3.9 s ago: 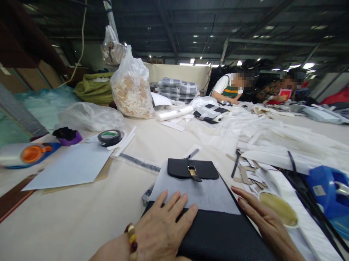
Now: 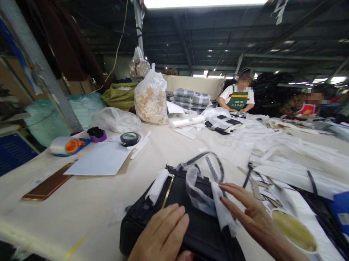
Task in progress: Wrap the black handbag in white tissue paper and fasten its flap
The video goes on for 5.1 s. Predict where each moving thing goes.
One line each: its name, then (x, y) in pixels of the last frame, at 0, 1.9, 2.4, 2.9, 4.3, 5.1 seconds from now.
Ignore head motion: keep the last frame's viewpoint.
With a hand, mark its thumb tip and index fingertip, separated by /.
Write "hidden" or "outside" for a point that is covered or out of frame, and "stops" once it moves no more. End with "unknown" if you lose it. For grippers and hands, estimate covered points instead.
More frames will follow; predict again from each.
black handbag: (177, 221) hidden (192, 223) stops
black strap in translucent white sleeve: (194, 190) (216, 181) (220, 177) (220, 151) (232, 138) (244, 166)
right hand: (222, 197)/(217, 189) (224, 195)/(228, 201) (227, 189)/(228, 193) (232, 157)/(225, 156) (262, 163)/(257, 167) (261, 177)/(251, 175)

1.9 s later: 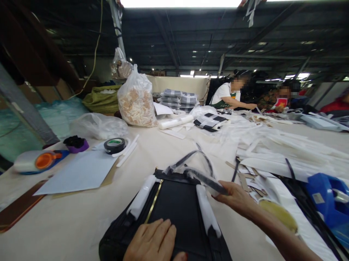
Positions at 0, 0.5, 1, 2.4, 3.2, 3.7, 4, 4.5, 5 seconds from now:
black strap in translucent white sleeve: (206, 181) (207, 177) (207, 150) (215, 136) (228, 163) (234, 166) (234, 166) (225, 153) (236, 136)
right hand: (214, 194)/(218, 199) (215, 188)/(216, 192) (217, 156)/(211, 155) (244, 158)/(240, 162) (245, 172)/(236, 171) (231, 172)/(229, 173) (232, 170)/(225, 166) (247, 165)/(242, 148) (246, 140)/(249, 150)

